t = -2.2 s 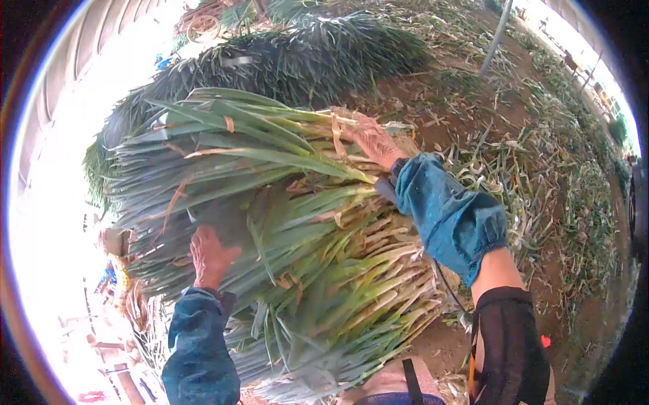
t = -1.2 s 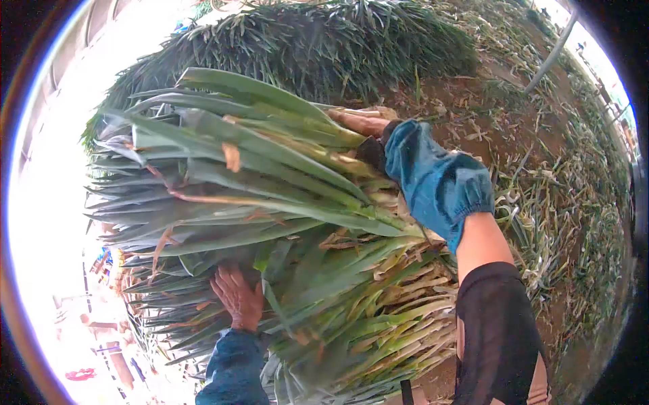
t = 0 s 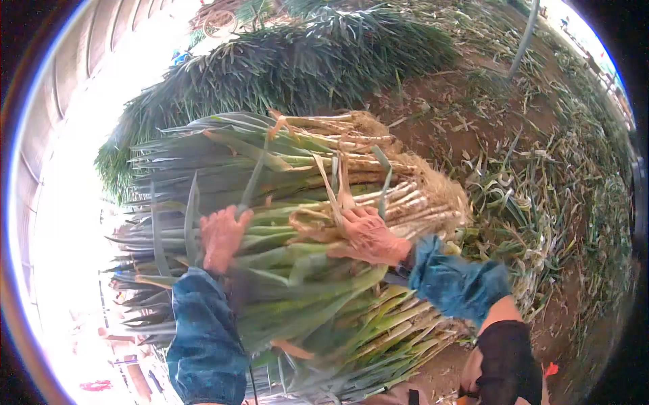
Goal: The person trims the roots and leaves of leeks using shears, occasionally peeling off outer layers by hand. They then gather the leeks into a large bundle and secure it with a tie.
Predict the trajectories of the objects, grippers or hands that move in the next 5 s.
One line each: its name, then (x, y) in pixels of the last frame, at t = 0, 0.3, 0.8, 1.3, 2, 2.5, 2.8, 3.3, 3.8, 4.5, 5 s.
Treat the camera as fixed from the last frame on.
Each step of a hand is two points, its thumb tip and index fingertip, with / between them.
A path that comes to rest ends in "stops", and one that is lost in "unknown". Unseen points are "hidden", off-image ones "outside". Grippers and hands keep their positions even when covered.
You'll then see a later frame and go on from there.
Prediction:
bunch of unpeeled leeks: (289, 253) (279, 239) (264, 229) (264, 229) (264, 229) (264, 229) (264, 229) (264, 229) hidden hidden hidden
small bunch of unpeeled leeks: hidden hidden hidden (269, 126) (269, 126) (264, 119) (266, 121) (266, 120) (288, 144) (275, 181) (274, 186)
left hand: (249, 216)/(234, 212) (251, 210)/(241, 215) (249, 214)/(241, 217) (246, 215)/(240, 211) (246, 211)/(240, 212) (246, 209)/(238, 212) (245, 208)/(236, 212) (248, 236)/(238, 240) (282, 123)/(284, 110) (283, 168)/(267, 179) (279, 165)/(265, 175)
right hand: (333, 248)/(336, 218) (306, 121)/(314, 115) (283, 117)/(300, 103) (312, 128)/(307, 123) (307, 130)/(308, 129) (305, 138)/(306, 125) (302, 140)/(302, 131) (318, 147)/(320, 139) (328, 177)/(335, 165) (339, 177)/(332, 157) (304, 126)/(305, 127)

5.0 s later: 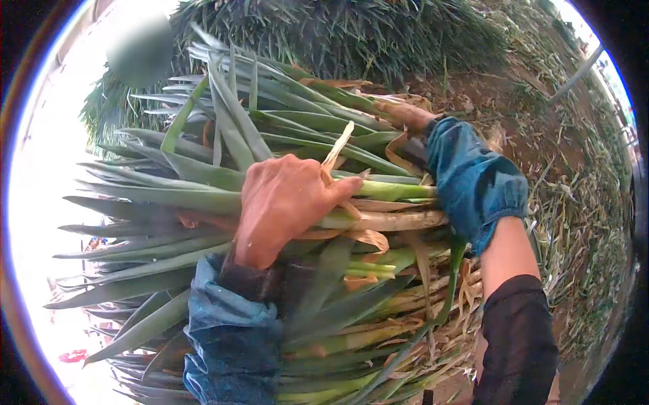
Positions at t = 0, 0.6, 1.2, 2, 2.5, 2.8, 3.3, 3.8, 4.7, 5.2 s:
small bunch of unpeeled leeks: (319, 202) (305, 182) (322, 353) (354, 359) hidden hidden hidden hidden hidden hidden
handful of unpeeled leeks: (319, 106) (331, 118) (388, 180) (382, 210) (358, 325) (369, 330) (376, 343) (375, 328) hidden hidden
left hand: (352, 184)/(314, 190) (346, 168)/(310, 163) (379, 357)/(337, 352) (404, 218)/(367, 186) (352, 356)/(341, 346) (453, 385)/(443, 354) outside (291, 361)/(247, 340) outside outside
right hand: (370, 105)/(365, 105) (376, 141)/(372, 128) (448, 264)/(471, 230) (449, 248)/(449, 237) (436, 343)/(453, 325) (435, 348)/(455, 325) (447, 361)/(459, 335) outside/(492, 388) outside outside

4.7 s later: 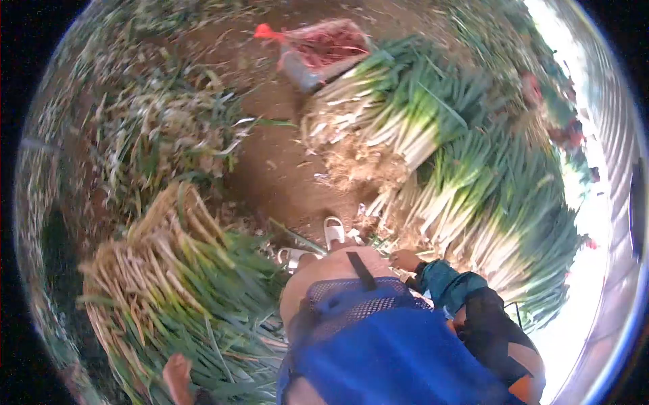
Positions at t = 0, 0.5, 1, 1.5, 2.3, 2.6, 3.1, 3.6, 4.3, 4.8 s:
metal leek trimming tool: hidden hidden (482, 221) (482, 221) (482, 221) (482, 221) (482, 221) (482, 221) (465, 246) (361, 250)
left hand: (177, 359)/(172, 349) (281, 325)/(278, 317) (245, 264)/(238, 260) (281, 273)/(276, 270) (210, 262)/(209, 257) (266, 256)/(261, 245) (268, 275)/(261, 270) (336, 312)/(327, 307) (307, 317)/(305, 312) (304, 310)/(297, 302)
right hand: (393, 266)/(389, 265) (422, 298)/(420, 300) (402, 303)/(403, 304) (391, 326)/(391, 327) (407, 289)/(408, 285) (412, 327)/(414, 325) (449, 259)/(455, 255) (470, 224)/(480, 226) (459, 269)/(457, 266) (376, 273)/(375, 270)

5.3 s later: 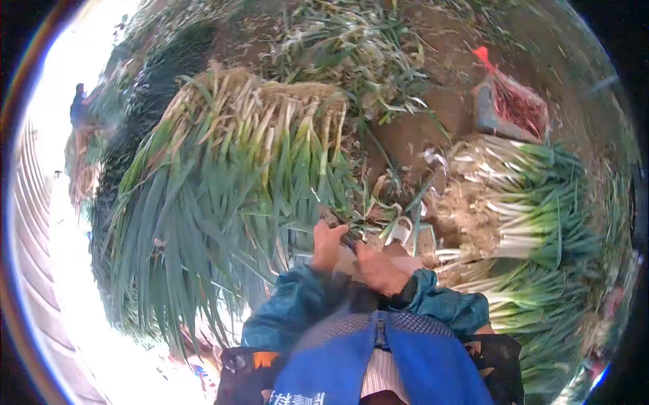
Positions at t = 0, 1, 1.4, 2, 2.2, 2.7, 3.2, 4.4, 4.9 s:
metal leek trimming tool: (338, 228) (221, 174) (225, 148) (266, 126) (276, 132) (252, 137) (252, 147) (255, 144) (251, 140)
single leek: hidden hidden hidden (237, 134) (234, 135) (233, 144) (232, 161) (233, 123) (221, 130)
left hand: (347, 227)/(344, 221) (209, 186)/(214, 186) (215, 163)/(210, 158) (232, 145)/(228, 146) (232, 148)/(228, 148) (236, 160)/(234, 159) (238, 203)/(231, 197) (246, 150)/(252, 150) (249, 176)/(252, 175)
right hand: (358, 269)/(358, 252) (235, 194)/(243, 177) (235, 168)/(244, 158) (278, 152)/(288, 146) (290, 159)/(299, 151) (265, 162)/(273, 148) (266, 169)/(275, 154) (275, 164)/(280, 146) (274, 161)/(274, 144)

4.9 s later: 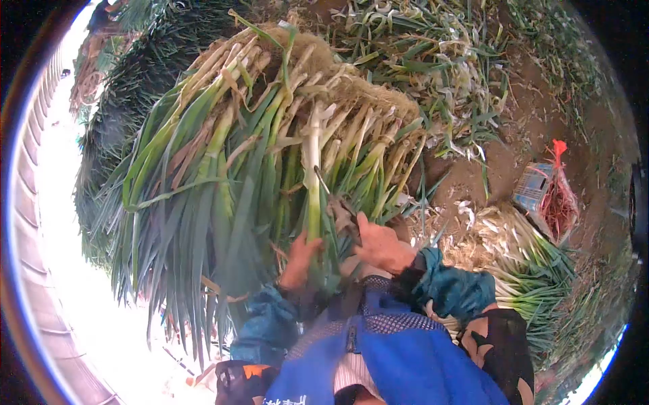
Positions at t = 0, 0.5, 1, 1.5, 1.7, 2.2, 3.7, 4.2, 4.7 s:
metal leek trimming tool: (342, 215) (337, 161) (372, 175) (369, 205) (363, 210) (339, 189) (345, 197) (368, 177) (343, 189)
single leek: (313, 208) (313, 216) (326, 238) (335, 185) (335, 185) (335, 185) (335, 185) hidden hidden
single leek: hidden hidden hidden (316, 174) (317, 167) (316, 170) (333, 205) (354, 170) (354, 170)
single leek: hidden hidden hidden hidden hidden hidden hidden (322, 172) (320, 156)
left hand: (317, 238)/(318, 232) (318, 255)/(317, 244) (332, 279)/(326, 264) (313, 188)/(312, 186) (322, 185)/(315, 184) (317, 192)/(317, 188) (334, 257)/(333, 246) (345, 216)/(342, 216) (327, 178)/(321, 180)
right hand: (359, 245)/(363, 219) (347, 191)/(356, 175) (376, 207)/(385, 186) (380, 234)/(388, 211) (374, 241)/(381, 214) (351, 218)/(358, 196) (360, 219)/(365, 202) (373, 202)/(381, 187) (351, 211)/(357, 189)

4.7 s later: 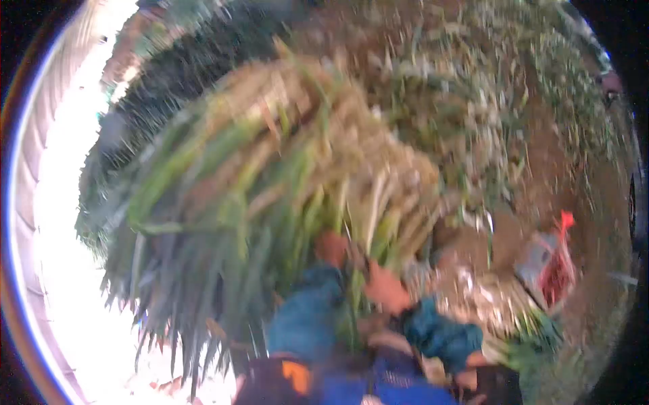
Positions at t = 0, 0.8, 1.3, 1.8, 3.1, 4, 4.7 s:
metal leek trimming tool: (358, 257) (367, 283) (373, 255) (371, 233) (403, 245) (355, 309) (356, 292)
single leek: (338, 215) (342, 243) (342, 251) (346, 256) (344, 274) stops
left hand: (341, 238)/(334, 238) (347, 262)/(341, 258) (343, 271)/(338, 267) (344, 280)/(342, 276) (336, 278)/(332, 268) (321, 269)/(318, 262) (332, 277)/(323, 259)
right hand: (362, 281)/(372, 259) (374, 314)/(387, 292) (376, 287)/(386, 265) (375, 260)/(386, 242) (397, 273)/(411, 259) (363, 333)/(376, 308) (362, 323)/(374, 301)

